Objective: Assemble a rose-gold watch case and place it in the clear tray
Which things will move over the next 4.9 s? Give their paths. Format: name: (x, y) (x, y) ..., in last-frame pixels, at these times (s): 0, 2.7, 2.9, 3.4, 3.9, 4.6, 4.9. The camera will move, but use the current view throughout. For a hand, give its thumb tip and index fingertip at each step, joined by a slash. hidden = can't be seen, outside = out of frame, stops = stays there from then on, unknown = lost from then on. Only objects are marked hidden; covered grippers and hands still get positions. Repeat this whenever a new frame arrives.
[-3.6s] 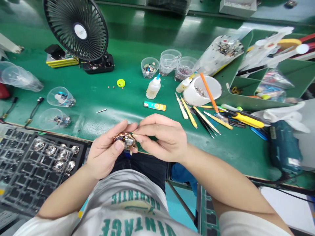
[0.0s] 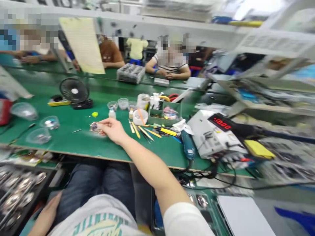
rose-gold watch case: (95, 127) (105, 123) (93, 123) (89, 130) (88, 132) (89, 128) (88, 129)
left hand: (70, 187)/(74, 185) (94, 170)/(94, 166) (78, 165)/(85, 153) (87, 130)/(92, 127) (92, 139)/(88, 125) (92, 132)/(95, 121) (91, 133)/(93, 122)
right hand: (94, 123)/(101, 124) (105, 118)/(111, 122) (94, 124)/(96, 124) (89, 139)/(87, 139) (88, 129)/(90, 125) (90, 121)/(92, 125) (89, 123)/(91, 126)

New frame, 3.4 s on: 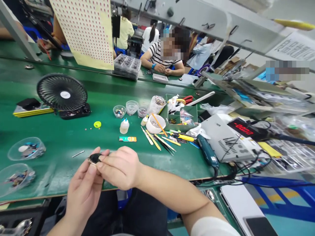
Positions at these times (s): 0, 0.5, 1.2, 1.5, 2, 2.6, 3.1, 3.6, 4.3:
rose-gold watch case: (95, 159) (96, 162) (99, 158) (97, 161) (97, 162) (97, 161) (97, 162) (96, 164) (88, 180)
left hand: (95, 162)/(96, 150) (100, 169)/(89, 147) (103, 162)/(105, 146) (102, 165)/(103, 149) (103, 165)/(103, 150) (99, 165)/(101, 151) (99, 167)/(102, 151) (97, 170)/(100, 150) (89, 187)/(94, 165)
right hand: (99, 173)/(95, 174) (100, 163)/(97, 152) (102, 150)/(100, 150) (100, 154)/(99, 152) (99, 156)/(99, 154) (99, 166)/(98, 153) (100, 165)/(98, 154) (98, 166)/(96, 157) (93, 182)/(88, 174)

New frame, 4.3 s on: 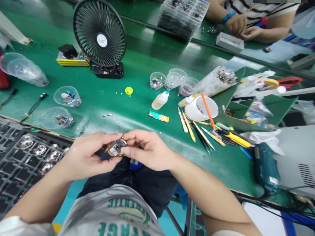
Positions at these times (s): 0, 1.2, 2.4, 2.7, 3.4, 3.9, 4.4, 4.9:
rose-gold watch case: (117, 147) (112, 143) (117, 137) stops
left hand: (116, 152)/(124, 135) (111, 146)/(115, 134) (118, 142)/(119, 129) stops
right hand: (122, 153)/(117, 141) (134, 131)/(137, 135) (139, 128)/(130, 126) (149, 120)/(143, 121) (160, 108)/(158, 109) (162, 106)/(159, 106) (177, 116)/(167, 113) (200, 118)/(182, 121)

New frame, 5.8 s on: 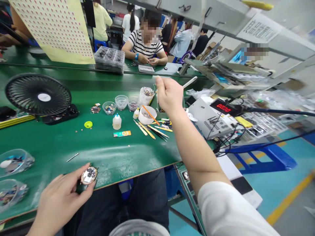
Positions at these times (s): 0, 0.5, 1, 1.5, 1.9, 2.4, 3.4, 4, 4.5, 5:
rose-gold watch case: (89, 175) (87, 175) (87, 176) (93, 169) (92, 169) (92, 169) (92, 170) (90, 173) (88, 172) (87, 175)
black tweezers: (157, 133) (157, 133) (156, 132) (154, 131) (157, 132) (158, 137) (93, 150) (100, 147) (102, 149) (99, 157)
right hand: (155, 76)/(152, 84) (106, 165)/(106, 157) (135, 141)/(135, 137) (157, 135)/(156, 131) (157, 136)/(156, 132) (156, 140)/(154, 136) (90, 155)/(90, 154) (94, 154)/(92, 153) (95, 157)/(92, 155) (95, 163)/(94, 161)

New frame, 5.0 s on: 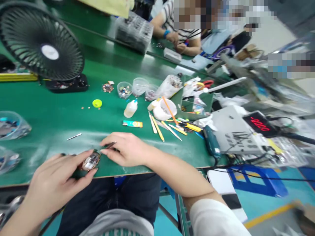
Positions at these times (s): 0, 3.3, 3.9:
rose-gold watch case: (91, 161) (99, 155) (100, 155)
black tweezers: (108, 146) hidden (283, 32)
left hand: (91, 164)/(96, 152) (100, 159)/(98, 145) (100, 160)/(101, 148)

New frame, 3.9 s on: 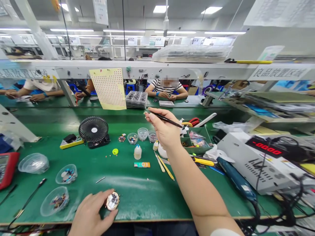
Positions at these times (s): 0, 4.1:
black tweezers: (165, 119) (137, 175)
right hand: (148, 114)/(151, 109) (140, 168)/(141, 168)

